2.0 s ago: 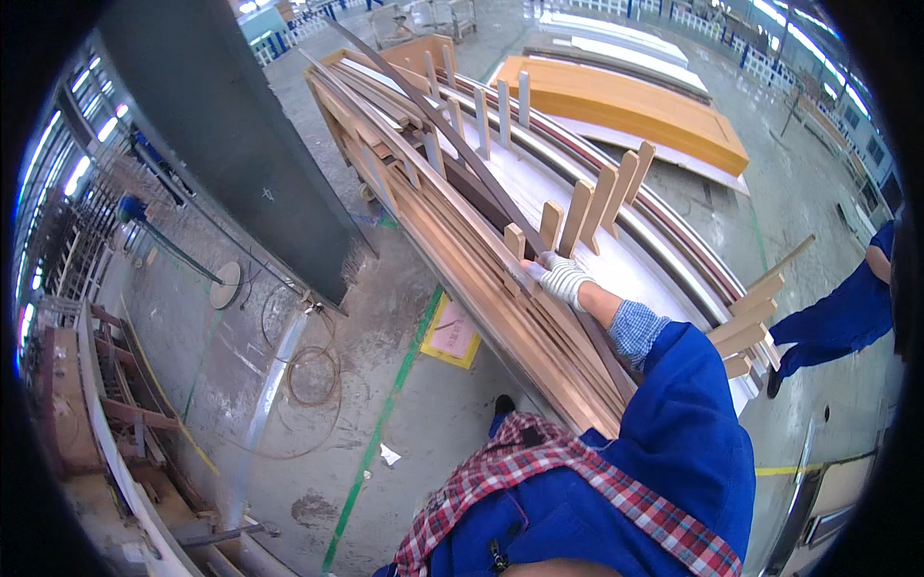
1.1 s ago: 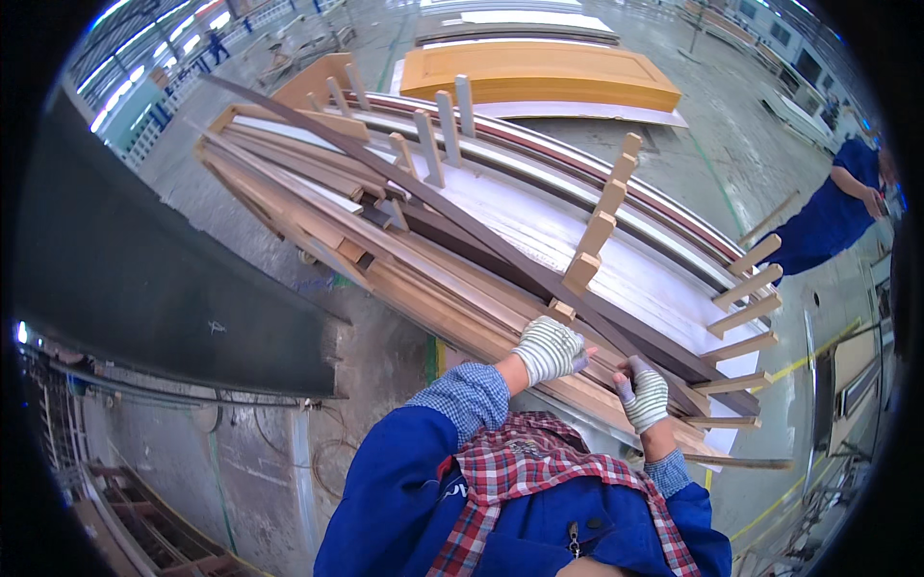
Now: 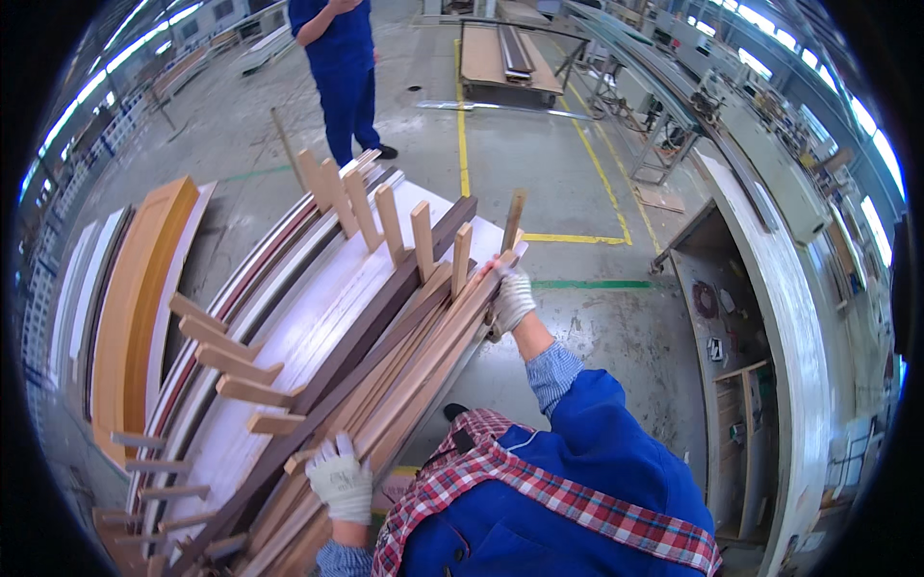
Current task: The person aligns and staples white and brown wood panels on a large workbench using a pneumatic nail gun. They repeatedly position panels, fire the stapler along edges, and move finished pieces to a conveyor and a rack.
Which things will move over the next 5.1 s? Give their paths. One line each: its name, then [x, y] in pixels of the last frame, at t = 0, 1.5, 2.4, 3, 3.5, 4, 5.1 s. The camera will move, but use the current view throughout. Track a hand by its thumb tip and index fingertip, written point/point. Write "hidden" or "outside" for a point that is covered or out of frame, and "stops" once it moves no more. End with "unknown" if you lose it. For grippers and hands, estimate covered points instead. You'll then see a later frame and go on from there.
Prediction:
long dark brown trim strip with lighter underside: [361, 444] [374, 405] [261, 537] [299, 542] [429, 528] [570, 477] [768, 289]
left hand: [368, 456]/[342, 432] [360, 445]/[352, 453] [253, 552]/[256, 548] [320, 529]/[325, 523] [423, 541]/[420, 526] [613, 490]/[614, 459] [785, 235]/[781, 247]
right hand: [493, 259]/[495, 258] [478, 264]/[523, 242] [499, 379]/[502, 339] [492, 411]/[479, 394] [506, 459]/[501, 444] [593, 460]/[591, 445] [757, 427]/[748, 430]

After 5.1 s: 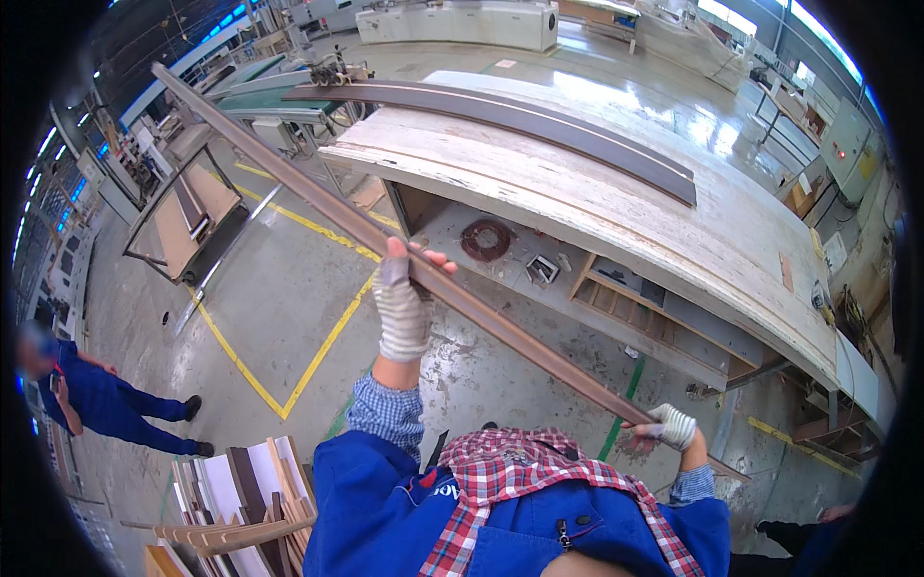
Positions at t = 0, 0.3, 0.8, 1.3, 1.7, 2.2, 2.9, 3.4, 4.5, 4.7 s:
long dark brown trim strip with lighter underside: [469, 306] [521, 240] [609, 188] [625, 201] [614, 213] [611, 220] [606, 217] [602, 218] [592, 219] [592, 236]
left hand: [388, 241]/[413, 249] [461, 201]/[478, 218] [562, 167]/[561, 173] [558, 191]/[562, 200] [549, 213]/[555, 222] [552, 226]/[555, 231] [554, 224]/[561, 230] [556, 222]/[565, 229] [554, 231]/[563, 237] [580, 244]/[582, 255]
right hand: [634, 431]/[629, 428] [688, 374]/[691, 389] [732, 283]/[750, 282] [675, 263]/[686, 268] [583, 227]/[603, 212] [653, 249]/[672, 242] [640, 254]/[640, 257] [633, 256]/[637, 258] [621, 249]/[621, 254] [613, 259]/[619, 251]

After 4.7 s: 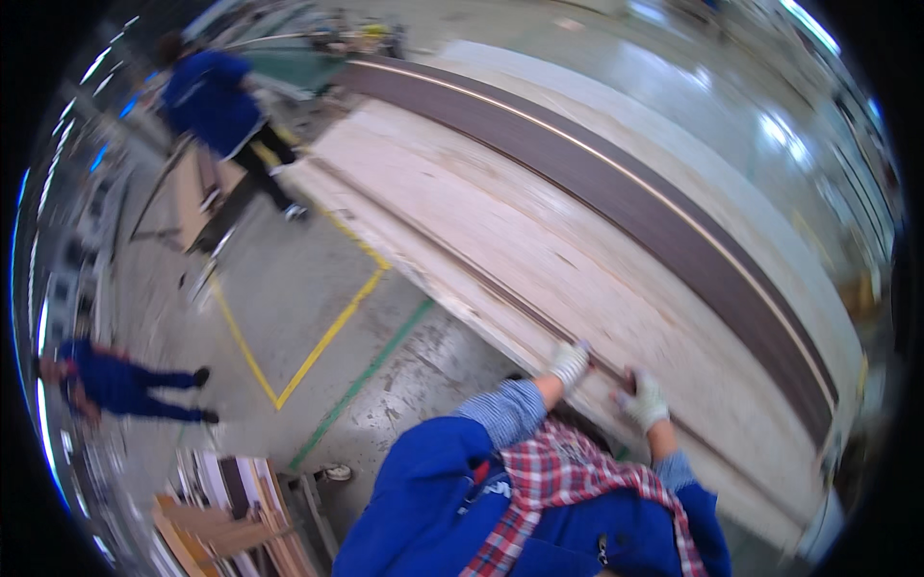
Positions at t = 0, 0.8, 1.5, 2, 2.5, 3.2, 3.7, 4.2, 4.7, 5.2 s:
long dark brown trim strip with lighter underside: [592, 361] [494, 299] [616, 359] [616, 359] [616, 359] [616, 359] [616, 359] [616, 359] [405, 248] [407, 241]
wide dark brown panel with light groove: [635, 202] [635, 202] [635, 202] [574, 141] [613, 182] [614, 284] [502, 224] [401, 176] [371, 150] [371, 150]
left hand: [582, 335]/[582, 346] [464, 238]/[455, 213] [485, 138]/[485, 123] [643, 180]/[622, 180] [589, 154]/[565, 148] [573, 238]/[552, 223] [593, 255]/[563, 246] [364, 177]/[358, 177] [325, 155]/[322, 150] [309, 124]/[312, 131]
right hand: [612, 387]/[626, 372] [629, 419]/[634, 407] [620, 275]/[608, 287] [607, 238]/[588, 250] [564, 204]/[539, 216] [552, 309]/[514, 317] [538, 336]/[522, 356] [442, 292]/[448, 282] [418, 267]/[425, 256] [403, 244]/[421, 245]

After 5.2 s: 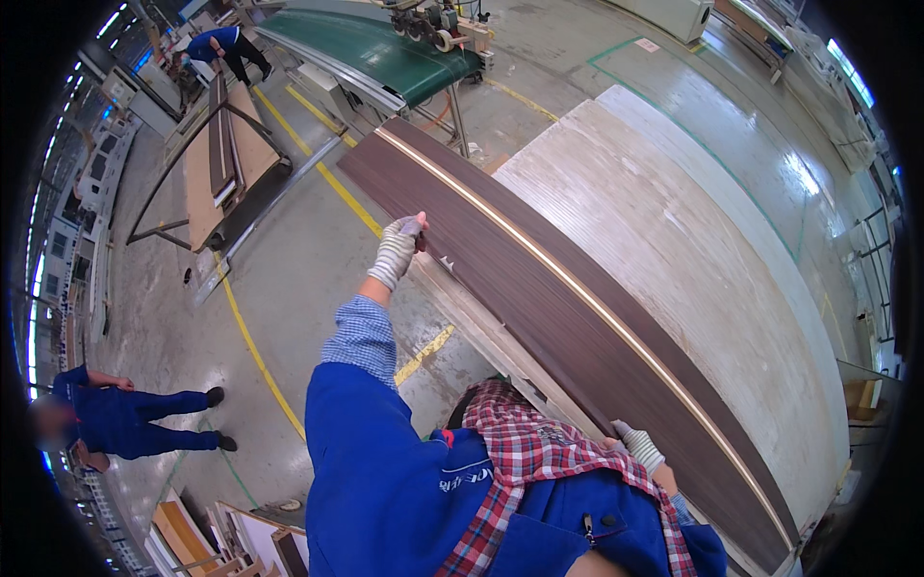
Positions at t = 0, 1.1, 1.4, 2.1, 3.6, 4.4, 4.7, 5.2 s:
long dark brown trim strip with lighter underside: [541, 368] [544, 398] [544, 392] [541, 363] [548, 377] [542, 389] [545, 386] [552, 389]
left hand: [426, 220]/[426, 227] [441, 301]/[429, 294] [435, 286]/[436, 292] [433, 315]/[433, 319] [455, 348]/[457, 342] [480, 333]/[481, 327] [477, 336]/[481, 329] [445, 328]/[441, 321]
right hand: [606, 439]/[610, 426] [588, 440]/[588, 431] [590, 441]/[590, 433] [592, 435]/[590, 429] [594, 424]/[591, 430] [588, 431]/[588, 430] [588, 431]/[587, 430] [589, 426]/[589, 437]

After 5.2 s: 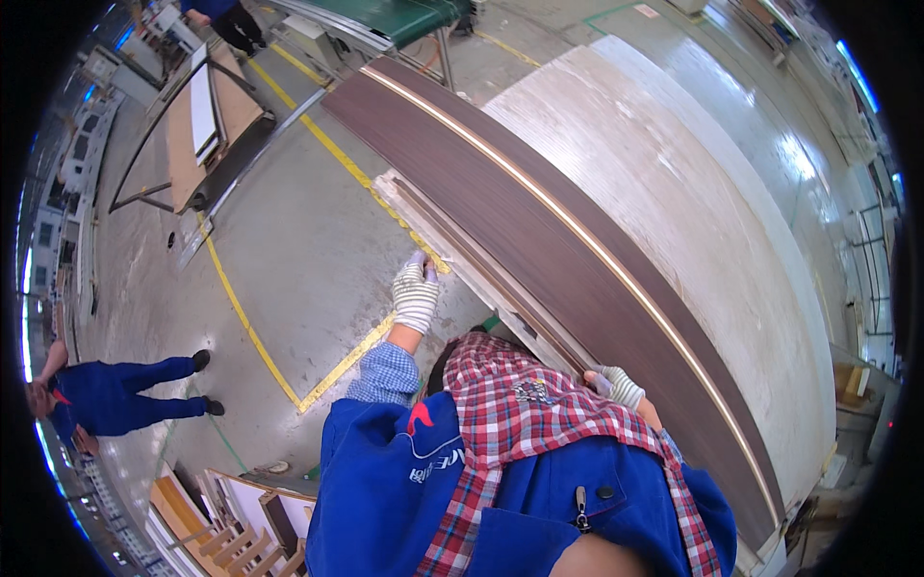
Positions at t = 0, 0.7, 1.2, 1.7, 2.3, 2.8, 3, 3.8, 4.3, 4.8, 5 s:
long dark brown trim strip with lighter underside: [546, 329] [531, 331] [535, 340] [540, 339] [542, 336] [542, 336] [542, 336] [634, 438] [575, 392] [512, 344] [490, 321]
left hand: [434, 264]/[430, 257] [390, 197]/[385, 195] [496, 228]/[472, 200] [494, 229]/[472, 204] [500, 225]/[468, 197] [497, 223]/[465, 197] [463, 196]/[432, 178] [547, 267]/[560, 249] [519, 313]/[541, 301] [472, 321]/[475, 295] [417, 285]/[419, 257]
right hand: [585, 372]/[584, 385] [590, 365]/[587, 379] [590, 370]/[594, 367] [594, 355]/[602, 349] [586, 322]/[595, 318] [588, 321]/[598, 320] [589, 323]/[598, 322] [563, 395]/[573, 397] [574, 371]/[583, 378] [514, 337]/[539, 332] [579, 372]/[599, 347]

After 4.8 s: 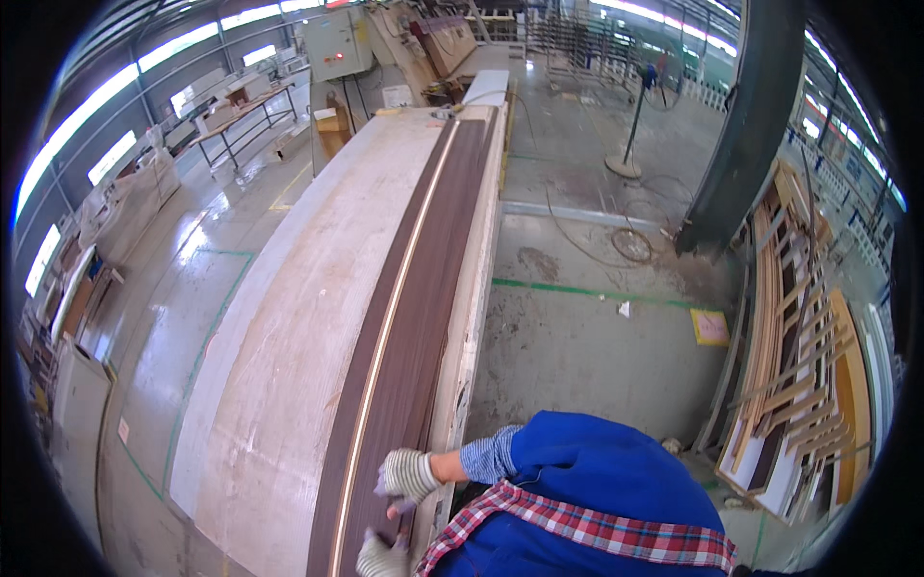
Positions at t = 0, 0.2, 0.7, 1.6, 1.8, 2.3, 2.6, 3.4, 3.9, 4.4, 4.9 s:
long dark brown trim strip with lighter underside: [404, 512] [397, 528] [405, 451] [350, 405] [340, 431] [331, 550] [328, 543] [328, 538] [327, 537] [325, 523] [363, 437]
left hand: [404, 540]/[383, 540] outside outside outside outside outside [332, 574]/[311, 570] [338, 573]/[319, 567] [340, 574]/[318, 568] outside/[315, 573] outside/[294, 568]
right hand: [398, 512]/[394, 490] [415, 451]/[389, 443] [416, 320]/[402, 310] [367, 379]/[354, 369] [364, 385]/[359, 379] [421, 396]/[398, 385] [417, 390]/[394, 383] [417, 393]/[397, 389] [416, 397]/[395, 392] [407, 417]/[390, 407] [381, 451]/[361, 432]

